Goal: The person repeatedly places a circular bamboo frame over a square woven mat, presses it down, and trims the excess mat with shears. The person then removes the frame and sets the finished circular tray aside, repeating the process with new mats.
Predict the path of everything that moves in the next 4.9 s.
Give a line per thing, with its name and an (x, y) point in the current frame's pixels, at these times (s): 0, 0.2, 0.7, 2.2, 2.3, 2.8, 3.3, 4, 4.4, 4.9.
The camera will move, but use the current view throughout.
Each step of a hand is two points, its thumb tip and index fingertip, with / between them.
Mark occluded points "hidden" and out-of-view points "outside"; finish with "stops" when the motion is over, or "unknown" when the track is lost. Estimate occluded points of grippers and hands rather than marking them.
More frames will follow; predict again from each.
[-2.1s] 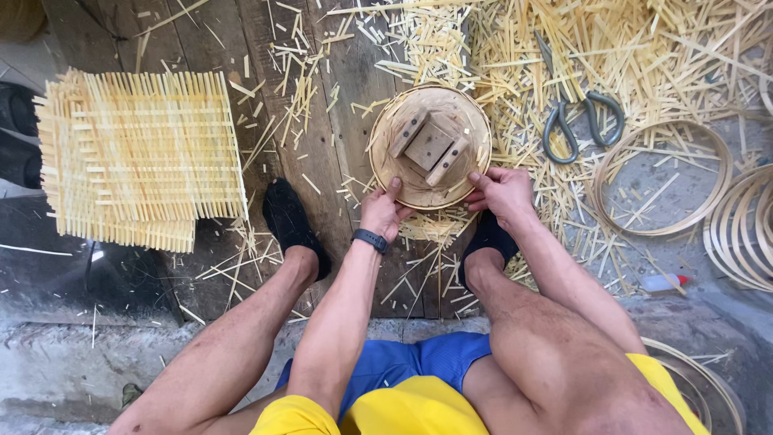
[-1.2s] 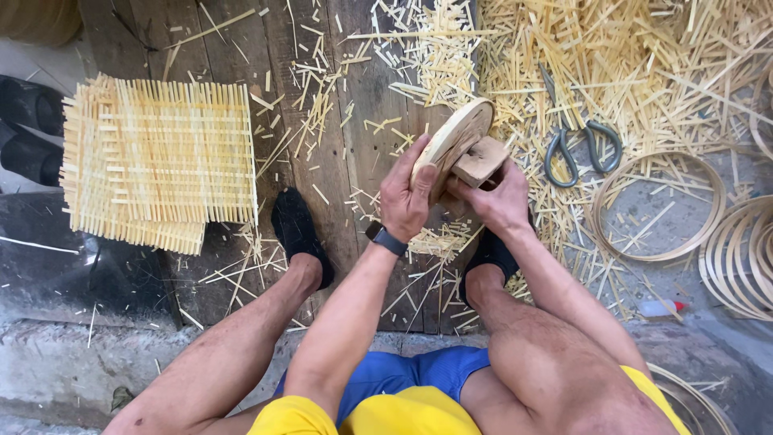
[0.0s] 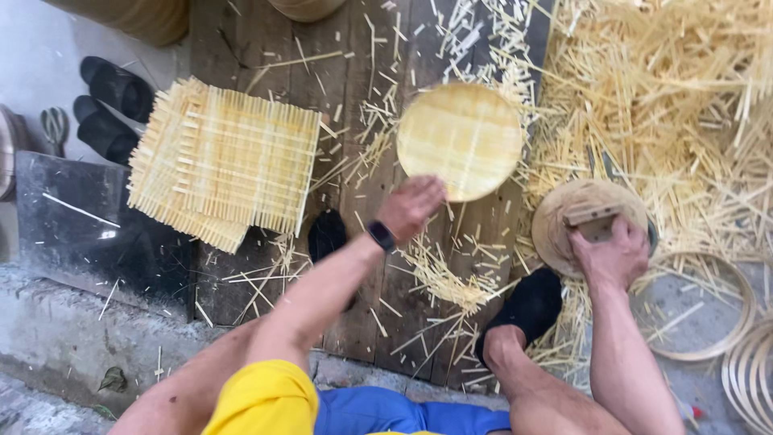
round woven bamboo tray: (459, 141) outside outside hidden hidden hidden hidden hidden hidden hidden
woven bamboo mat: (248, 161) (248, 161) (248, 161) (453, 195) stops
bamboo hoop: (692, 306) (692, 306) (692, 306) (692, 306) (692, 306) (692, 306) (714, 301) (740, 293) (740, 293) (588, 279)
left hand: (430, 200)/(446, 187) (338, 42)/(352, 37) outside (433, 268)/(455, 249) (443, 272)/(449, 236) (401, 206)/(394, 196) (376, 172)/(356, 159) (366, 170)/(350, 156) (375, 172)/(362, 157) (526, 216)/(536, 189)
right hand: (572, 230)/(614, 218) (575, 236)/(620, 220) (574, 241)/(624, 220) (506, 217)/(512, 211) (506, 218)/(512, 209) (506, 218)/(518, 206) (644, 318)/(648, 313) (677, 301)/(684, 296) (679, 297)/(687, 300) (685, 222)/(673, 246)

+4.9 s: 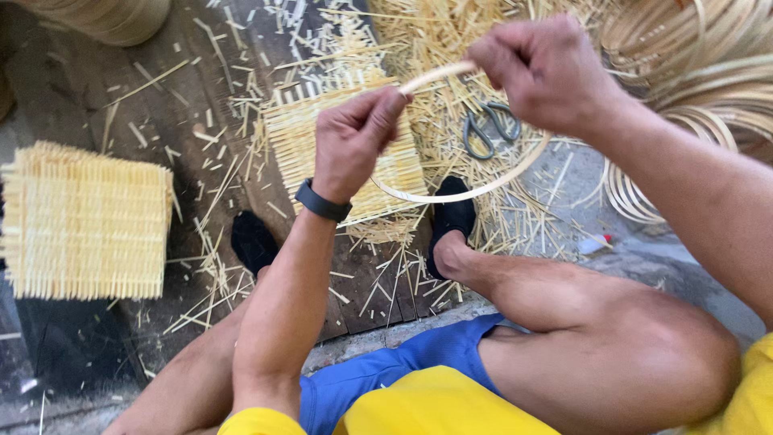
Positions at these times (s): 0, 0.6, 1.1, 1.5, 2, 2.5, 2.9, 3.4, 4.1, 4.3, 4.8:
woven bamboo mat: (338, 151) (338, 151) (338, 151) (338, 151) (338, 151) (338, 151) (344, 148) (345, 151) (351, 153) (358, 162) (369, 121)
bamboo hoop: (454, 133) (347, 152) (336, 155) (339, 151) (346, 160) (345, 161) (337, 154) (332, 139) (344, 145) (354, 157) (366, 124)
left hand: (386, 101)/(386, 84) (263, 112)/(271, 137) (295, 171)/(289, 164) (298, 173)/(293, 170) (306, 178)/(300, 174) (305, 177)/(298, 173) (328, 116)/(321, 104) (324, 104)/(327, 109) (318, 94)/(317, 127) (326, 97)/(321, 130) (354, 153)/(336, 140)
right hand: (486, 54)/(493, 82) (417, 66)/(429, 105) (393, 138)/(395, 127) (392, 137)/(395, 128) (397, 139)/(399, 132) (398, 139)/(403, 133) (330, 225)/(317, 176) (338, 108)/(339, 98) (416, 73)/(435, 87) (516, 110)/(532, 115) (522, 195)/(526, 198)

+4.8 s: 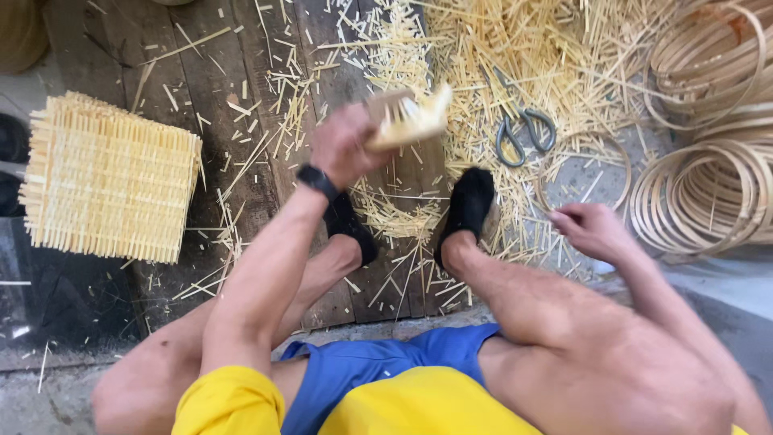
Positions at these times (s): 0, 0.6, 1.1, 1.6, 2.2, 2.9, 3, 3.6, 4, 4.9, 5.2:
round wooden mold with handle: (405, 124) (363, 173) (378, 162) (394, 168) (400, 173) (398, 171) (401, 171) (394, 172) (394, 172) (394, 174) (390, 167)
woven bamboo mat: (408, 118) (365, 174) (380, 163) (394, 169) (401, 176) (398, 172) (401, 172) (394, 173) (394, 172) (394, 174) (390, 167)
bamboo hoop: (405, 126) (363, 173) (378, 162) (394, 168) (400, 173) (398, 171) (401, 171) (394, 172) (394, 172) (394, 174) (390, 167)
metal shears: (517, 116) (511, 146) (511, 183) (465, 149) (459, 146) (466, 146) (456, 142) (464, 145) (452, 143) (446, 140) (445, 138)
left hand: (388, 149)/(371, 133) (389, 188)/(336, 154) (387, 180)/(381, 132) (399, 195)/(385, 136) (391, 199)/(412, 146) (411, 201)/(393, 143) (409, 206)/(401, 143) (407, 202)/(404, 143) (394, 202)/(422, 154) (409, 202)/(391, 140) (411, 195)/(385, 136)
right hand: (553, 215)/(556, 219) (509, 182)/(526, 163) (497, 194)/(493, 207) (480, 158)/(495, 147) (472, 159)/(493, 140) (481, 146)/(493, 144) (470, 153)/(492, 133) (476, 140)/(488, 140) (479, 143)/(487, 142) (470, 145)/(483, 139) (460, 151)/(483, 133)

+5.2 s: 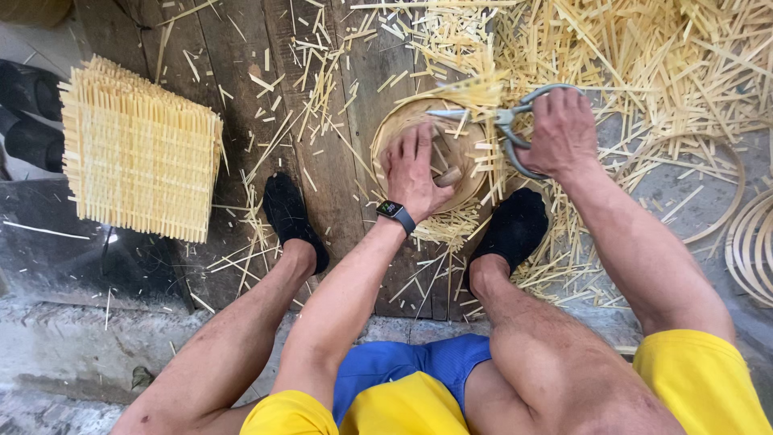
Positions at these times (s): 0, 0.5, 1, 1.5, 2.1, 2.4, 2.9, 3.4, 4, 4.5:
round wooden mold with handle: (430, 155) (436, 157) (434, 159) (431, 161) (426, 147) (425, 148) (427, 158) (448, 159) (448, 159) (449, 143)
woven bamboo mat: (430, 155) (436, 157) (434, 159) (431, 161) (426, 147) (423, 148) (425, 159) (447, 160) (448, 159) (449, 144)
bamboo hoop: (430, 155) (436, 157) (434, 159) (431, 161) (426, 147) (423, 148) (425, 159) (447, 160) (448, 159) (449, 144)
metal shears: (504, 117) (509, 119) (505, 119) (501, 122) (601, 189) (608, 116) (568, 115) (576, 106) stops
left hand: (451, 188)/(428, 119) (437, 202)/(456, 128) (443, 197)/(456, 132) (419, 201)/(458, 159) (445, 145)/(421, 119) (439, 157)/(418, 114) (417, 105)/(408, 99) (456, 102)/(450, 94) (399, 147)/(394, 142) (418, 182)/(422, 182)
right hand: (521, 133)/(554, 114) (533, 128)/(553, 113) (536, 134)/(549, 120) (527, 135)/(543, 118) (597, 215)/(617, 214) (595, 141)/(609, 140) (572, 154)/(600, 128) (491, 150)/(496, 146) (497, 169)/(498, 169) (484, 176)/(480, 177)

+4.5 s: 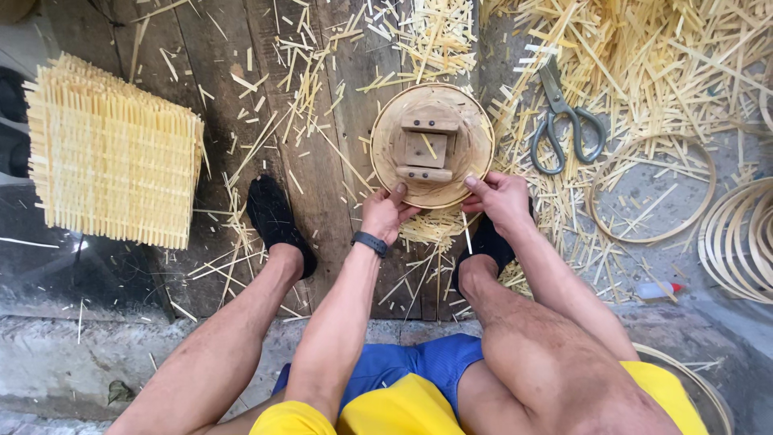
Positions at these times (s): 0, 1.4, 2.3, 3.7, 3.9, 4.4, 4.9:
round wooden mold with handle: (431, 145) (562, 141) (571, 163) (380, 93) (380, 87) (370, 90) (376, 86)
woven bamboo mat: (431, 146) (380, 135) outside stops
bamboo hoop: (431, 146) (380, 135) outside stops
left hand: (401, 184)/(406, 185) (421, 158)/(393, 127) outside (327, 78)/(330, 76) (328, 73)/(331, 74) (320, 71)/(324, 73) (326, 61)/(331, 63)
right hand: (467, 178)/(463, 179) (534, 152)/(603, 116) (542, 176)/(617, 135) outside outside outside outside

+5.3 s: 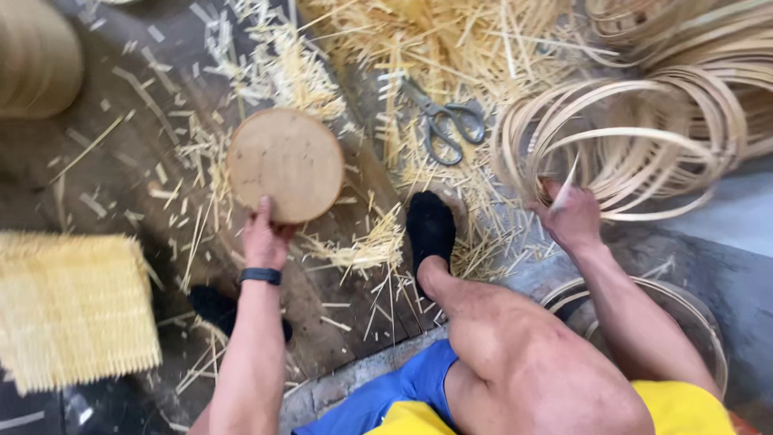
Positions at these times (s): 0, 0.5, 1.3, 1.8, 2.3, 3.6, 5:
woven bamboo mat: (75, 311) (82, 313) (24, 314) (290, 203) (293, 196) (274, 236) (274, 236)
bundle of bamboo hoops: (618, 145) (547, 178) stops
bamboo hoop: hidden hidden hidden hidden hidden (428, 137) (309, 242)
left hand: (263, 201)/(265, 199) (157, 287)/(101, 292) (37, 312)/(37, 305) (313, 251)/(283, 228) (266, 234)/(264, 233) (381, 244)/(341, 203) (225, 242)/(246, 257)
right hand: (525, 210)/(545, 193) (484, 167)/(509, 150) (383, 229)/(385, 221) (339, 185)/(345, 174) (348, 180)/(354, 173) (460, 105)/(467, 106) (324, 156)/(346, 184)

